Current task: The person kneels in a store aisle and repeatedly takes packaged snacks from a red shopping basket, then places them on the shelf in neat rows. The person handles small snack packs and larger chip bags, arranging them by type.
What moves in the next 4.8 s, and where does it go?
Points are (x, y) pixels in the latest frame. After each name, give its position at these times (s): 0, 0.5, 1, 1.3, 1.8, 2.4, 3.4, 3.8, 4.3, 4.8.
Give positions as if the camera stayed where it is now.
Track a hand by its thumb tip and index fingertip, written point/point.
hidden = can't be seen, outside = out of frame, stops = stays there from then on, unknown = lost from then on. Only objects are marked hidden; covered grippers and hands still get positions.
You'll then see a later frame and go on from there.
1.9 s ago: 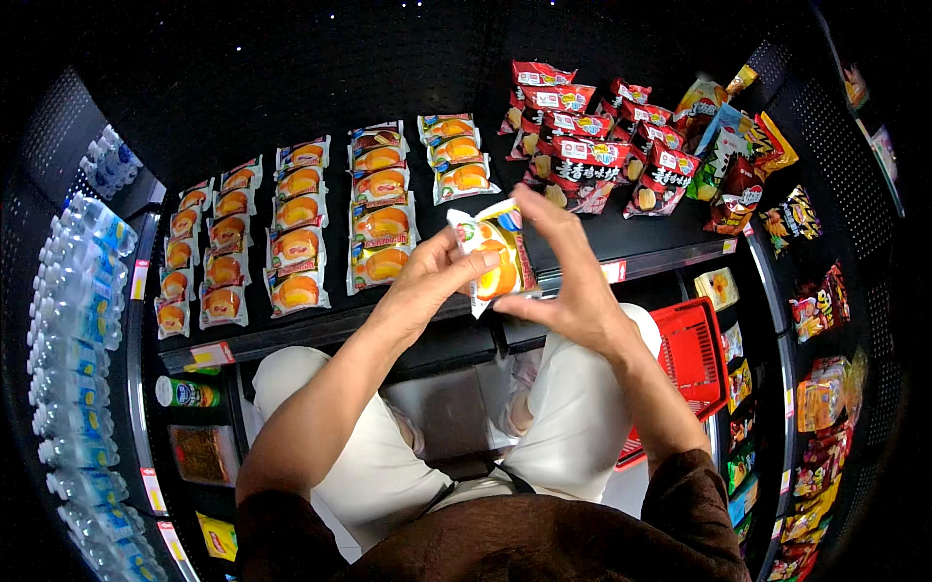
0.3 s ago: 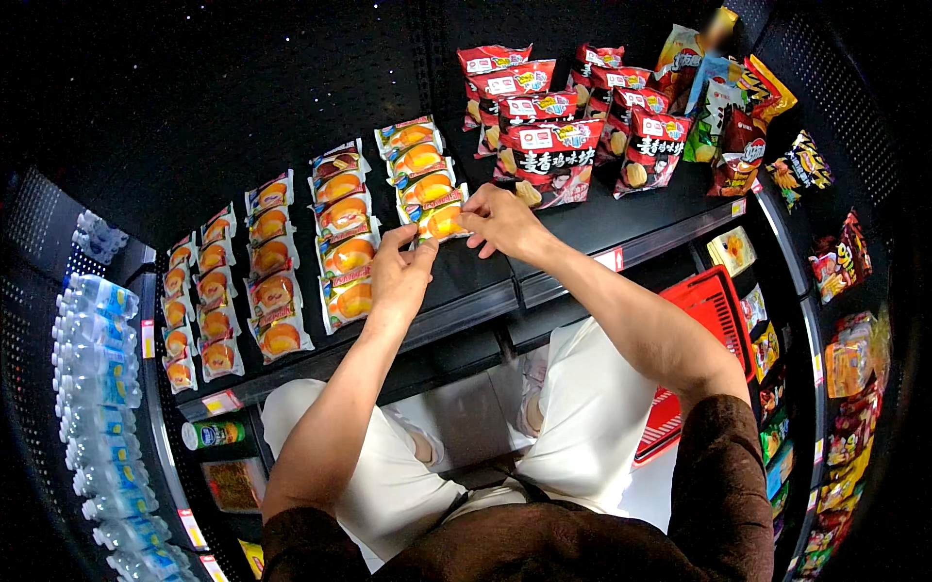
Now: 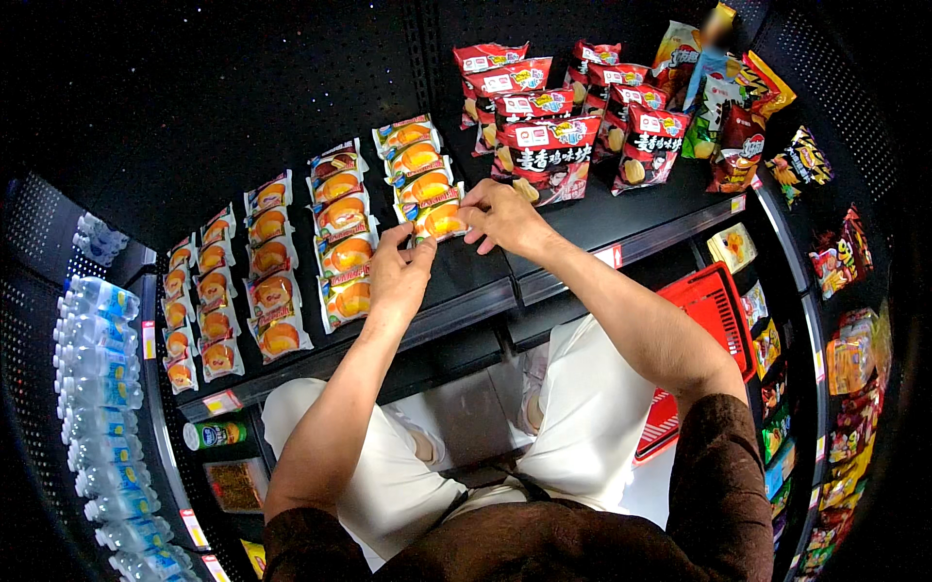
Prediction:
wrapped orange bun pack: hidden hidden (645, 383) (634, 383) (620, 389) (641, 376) (462, 260) (454, 260) stops
left hand: (430, 239)/(408, 227) (462, 286)/(453, 261) (462, 309)/(464, 274) (457, 319)/(461, 276) (462, 333)/(462, 281) (469, 329)/(467, 278) (442, 308)/(436, 285) (441, 299)/(426, 276) (443, 293)/(423, 270) (457, 310)/(442, 273)
right hand: (459, 212)/(467, 209) (541, 205)/(533, 203) (677, 352)/(674, 346) (636, 376)/(644, 367) (624, 378)/(631, 376) (640, 377)/(649, 370) (464, 258)/(489, 253) (469, 250)/(487, 231) (473, 248)/(489, 232) (498, 244)/(510, 241)

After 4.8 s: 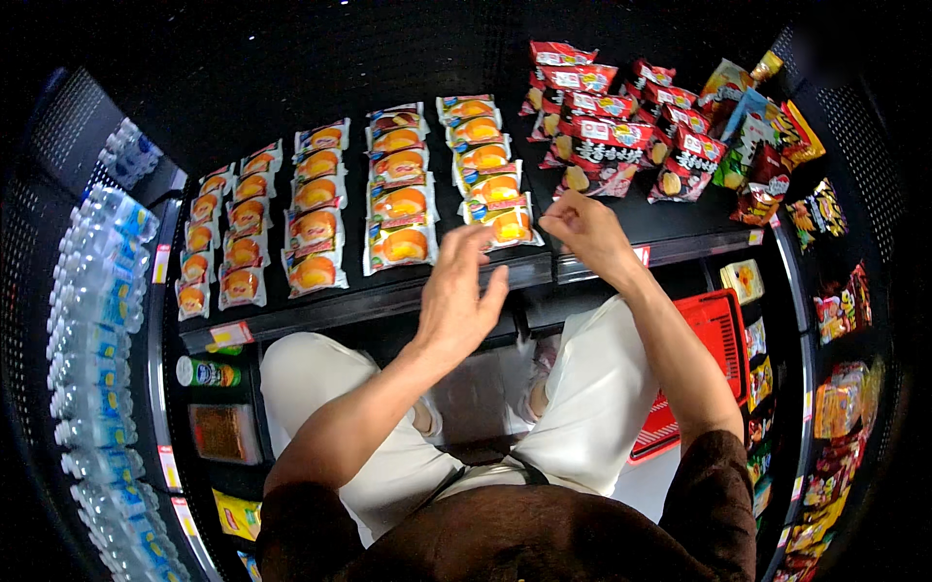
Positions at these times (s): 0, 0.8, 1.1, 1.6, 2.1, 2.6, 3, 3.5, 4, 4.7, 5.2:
red shopping basket: (699, 356) (699, 356) (687, 374) (685, 373) (688, 375) (697, 382) (699, 392) (702, 391) (686, 396) stops
blue cloth: (647, 317) (647, 317) (647, 317) (647, 317) (647, 317) (647, 317) (647, 317) (650, 422) (656, 482) (695, 393) (682, 318)
left hand: (501, 272)/(493, 235) (536, 334)/(515, 333) (526, 331)/(507, 332) (519, 337)/(503, 337) (513, 347)/(506, 344) (508, 350)/(504, 346) stops
right hand: (544, 222)/(554, 222) (643, 358)/(635, 352) (623, 379)/(620, 374) (603, 388)/(615, 382) (616, 400)/(628, 391) (637, 446)/(644, 434) (664, 449)/(668, 437) (633, 418)/(652, 405) (637, 480)/(653, 460) (705, 383)/(702, 375) (691, 322)/(693, 323)

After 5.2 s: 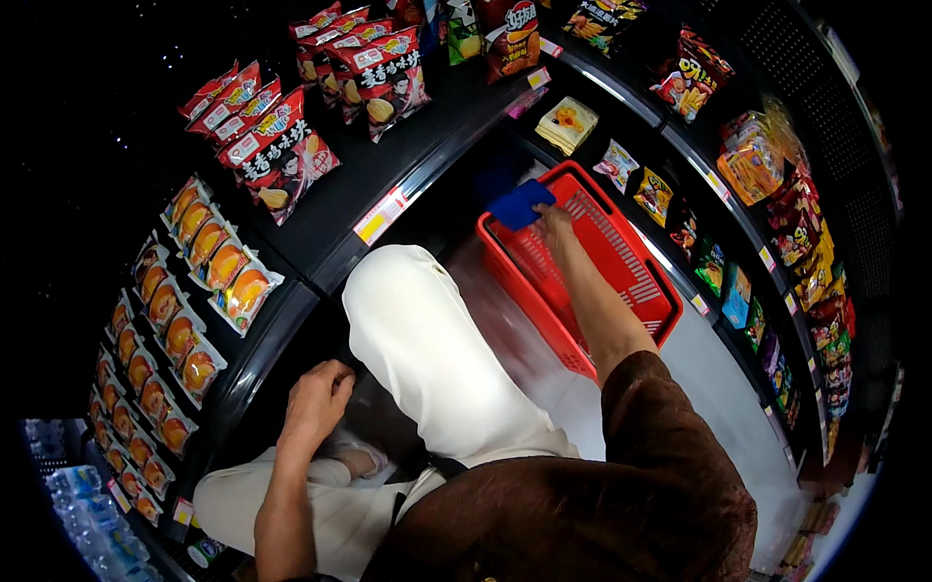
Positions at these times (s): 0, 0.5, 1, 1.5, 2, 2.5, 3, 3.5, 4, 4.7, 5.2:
red shopping basket: (577, 269) (577, 269) (585, 272) (593, 230) (598, 222) (598, 225) (595, 222) (606, 229) (599, 219) stops
blue cloth: (521, 204) (530, 158) stops
left hand: (351, 378)/(350, 376) (354, 375)/(353, 372) (356, 379)/(355, 376) (357, 379)/(357, 375) (373, 379)/(372, 373) (437, 401)/(435, 394) (476, 421)/(476, 411) unknown
right hand: (537, 200)/(540, 198) (553, 224)/(553, 229) (555, 319)/(554, 303) (584, 273)/(581, 260) (577, 261)/(585, 251) (577, 258)/(586, 248) (577, 258)/(589, 249) (597, 279)/(607, 271) (575, 266)/(580, 256) (581, 284)/(587, 269) (579, 270)/(579, 268)

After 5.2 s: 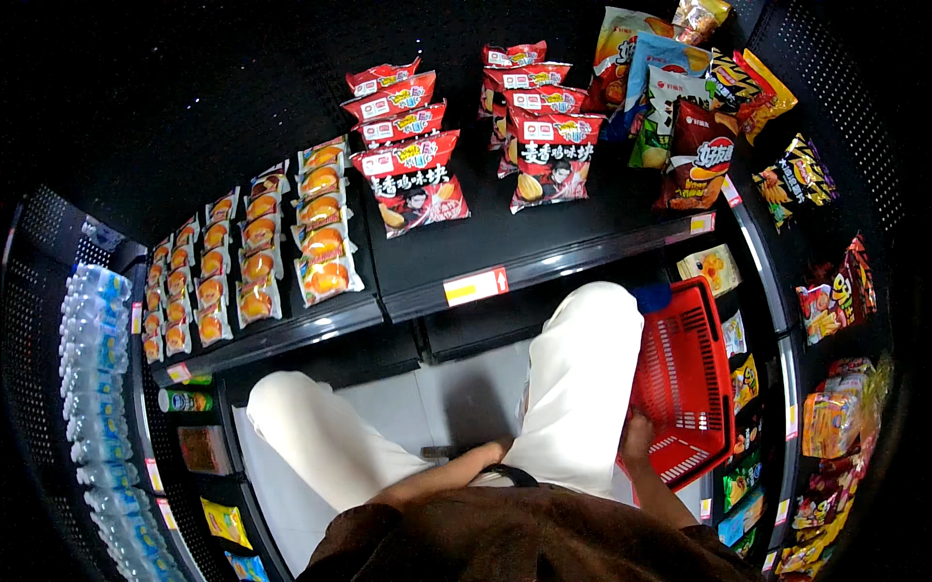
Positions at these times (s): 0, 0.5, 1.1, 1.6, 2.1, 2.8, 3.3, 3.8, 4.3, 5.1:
right hand: (626, 415)/(628, 412) (623, 412)/(620, 413) (621, 414)/(623, 397) (628, 403)/(638, 383) (631, 402)/(642, 385) stops

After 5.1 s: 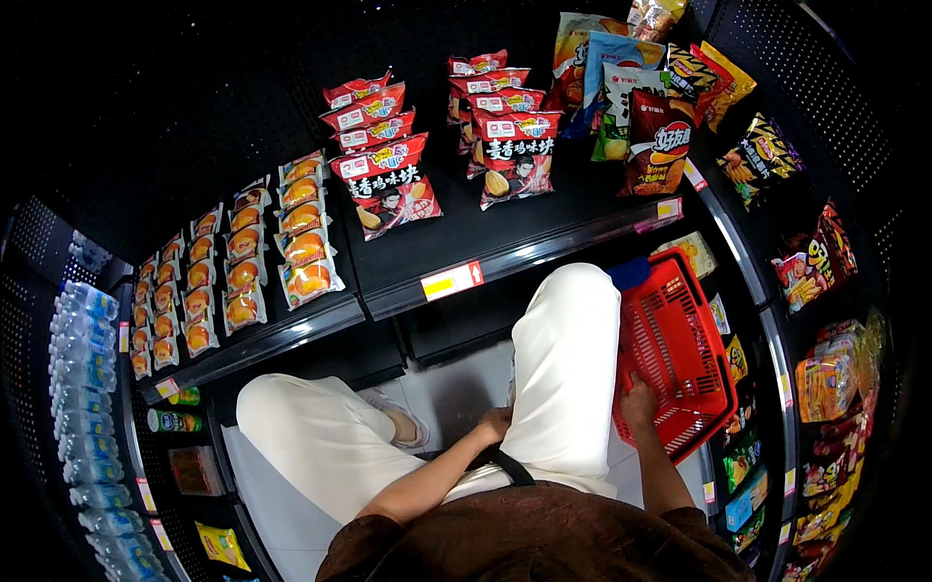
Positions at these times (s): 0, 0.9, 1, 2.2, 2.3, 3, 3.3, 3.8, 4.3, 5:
red shopping basket: (674, 354) (674, 352) (674, 352) (664, 352) (664, 352) (656, 350) (667, 351) (652, 367) stops
red and black chip bag: (389, 186) (389, 186) (389, 186) (389, 186) (389, 186) (389, 186) (389, 186) (389, 186) (389, 190) (413, 181)
left hand: (523, 425)/(520, 416) (522, 421)/(520, 417) (522, 421)/(520, 416) (507, 423)/(504, 418) (505, 422)/(502, 417) (473, 360)/(480, 363) (434, 276)/(444, 287) (321, 171)/(312, 160) (343, 176)/(335, 157) (328, 169)/(330, 159)
right hand: (626, 389)/(633, 374) (624, 389)/(633, 376) (624, 389)/(633, 376) (618, 389)/(627, 372) (617, 388)/(627, 371) (614, 385)/(624, 368) (617, 386)/(629, 371) (610, 233)/(604, 215) (397, 151)/(387, 138) (436, 135)/(436, 131)

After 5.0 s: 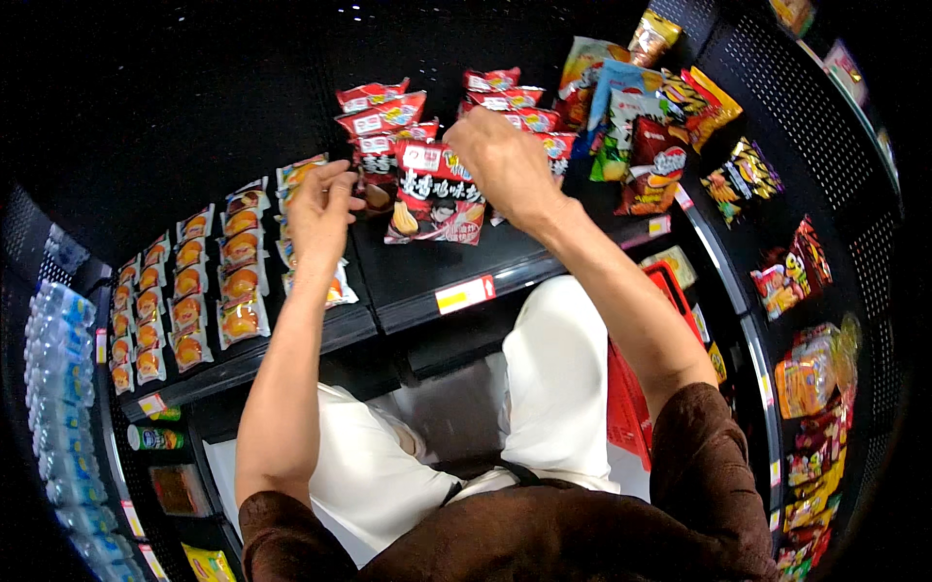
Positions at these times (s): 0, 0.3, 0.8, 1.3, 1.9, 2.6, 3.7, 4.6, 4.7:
red and black chip bag: (438, 194) (593, 196) (674, 301) (639, 337) (627, 326) (628, 320) (628, 320) hidden hidden
red and black chip bag: (379, 160) (379, 160) (379, 160) (379, 160) (379, 160) (379, 160) (469, 168) (636, 328) (633, 327)
left hand: (345, 175)/(345, 165) (331, 182)/(329, 167) (334, 179)/(334, 168) (341, 182)/(340, 169) (357, 176)/(355, 166) (342, 172)/(338, 164) (335, 177)/(335, 167) (358, 182)/(354, 174) (360, 185)/(358, 179)
right hand: (469, 149)/(469, 145) (632, 160)/(634, 153) (705, 291)/(708, 292) (661, 330)/(664, 333) (649, 325)/(649, 326) (630, 234)/(625, 217) (512, 121)/(511, 112) (658, 324)/(663, 329) (652, 325)/(655, 328)

